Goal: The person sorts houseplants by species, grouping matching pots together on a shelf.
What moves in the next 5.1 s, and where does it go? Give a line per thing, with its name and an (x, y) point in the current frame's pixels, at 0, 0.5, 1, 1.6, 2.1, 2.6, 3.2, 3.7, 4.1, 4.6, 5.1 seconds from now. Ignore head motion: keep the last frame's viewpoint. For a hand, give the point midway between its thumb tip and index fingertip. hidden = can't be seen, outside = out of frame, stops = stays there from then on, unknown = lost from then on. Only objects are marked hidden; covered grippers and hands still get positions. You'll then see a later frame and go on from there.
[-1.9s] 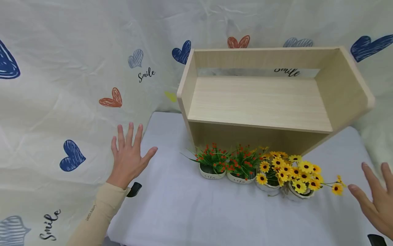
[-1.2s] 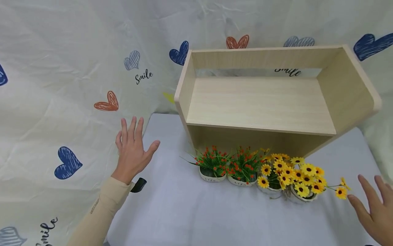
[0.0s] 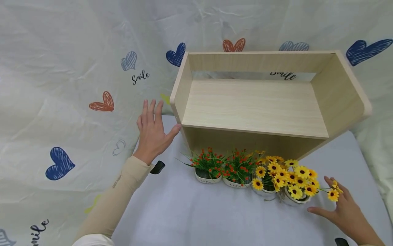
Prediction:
white pot of pale and golden yellow daisies: (297, 190) (297, 190) (297, 190) (296, 189) (297, 189) (297, 190) (295, 189) (301, 189) (317, 187) (326, 182) (320, 169)
left hand: (175, 112) (185, 106) (185, 106) (185, 108) (185, 112) stops
right hand: (324, 191) (314, 190) (310, 197) (303, 192) (304, 190) (305, 190) (306, 192) (312, 189) (324, 188) (335, 186) (331, 174)

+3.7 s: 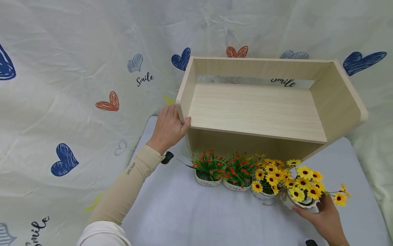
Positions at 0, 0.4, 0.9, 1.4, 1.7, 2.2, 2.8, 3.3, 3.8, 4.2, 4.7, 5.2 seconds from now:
white pot of pale and golden yellow daisies: (301, 193) (316, 191) (326, 185) (320, 171) (315, 158) (296, 134) (277, 113) (253, 105) (232, 101) (223, 98) (213, 96) (209, 93)
right hand: (312, 194) (324, 192) (334, 189) (330, 177) (324, 166) (306, 142) (286, 123) (261, 114) (242, 108) (232, 105) (224, 102) (219, 101)

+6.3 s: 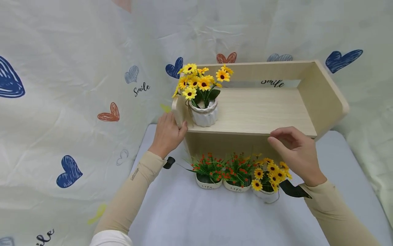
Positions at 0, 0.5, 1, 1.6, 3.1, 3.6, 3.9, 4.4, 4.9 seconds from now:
white pot of golden yellow daisies: (267, 182) (267, 182) (267, 182) (267, 182) (267, 180) (267, 180) (267, 181) (272, 178) (284, 173)
right hand: (277, 139) (302, 166) (307, 178) (303, 191) (274, 187) (274, 186) (274, 186) (279, 184) (289, 179)

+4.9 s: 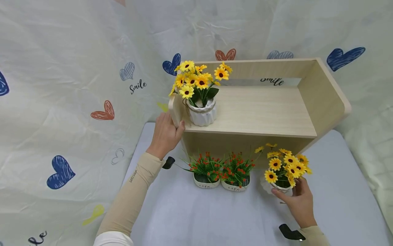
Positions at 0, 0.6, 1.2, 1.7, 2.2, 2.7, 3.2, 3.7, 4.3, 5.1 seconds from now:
white pot of golden yellow daisies: (282, 174) (293, 169) (303, 161) (308, 144) (301, 122) (288, 109) (283, 101) (280, 96) stops
right hand: (288, 179) (298, 174) (311, 168) (315, 152) (309, 132) (297, 117) (291, 108) (289, 99) (288, 96) (291, 101)

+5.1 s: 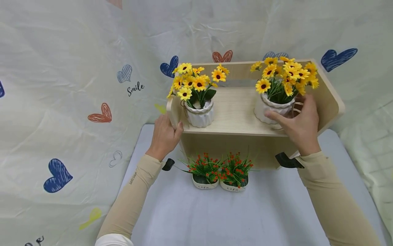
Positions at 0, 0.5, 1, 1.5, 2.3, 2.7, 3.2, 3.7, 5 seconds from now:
oval pot of grass with red flowers: (235, 174) (235, 174) (235, 174) (235, 174) (235, 174) (235, 174) (235, 174) (235, 173) (250, 159)
right hand: (287, 101) (298, 126) (287, 162) (271, 175) (250, 183) (248, 179) (245, 179) (245, 179) (261, 165)

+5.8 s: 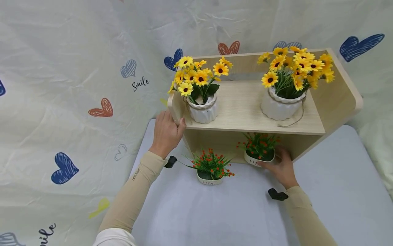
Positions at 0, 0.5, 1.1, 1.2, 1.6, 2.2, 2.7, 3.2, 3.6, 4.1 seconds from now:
right hand: (272, 155) (272, 151) (276, 147) (277, 146) (280, 148) (274, 160) (252, 166) (237, 171) (229, 174) (222, 172)

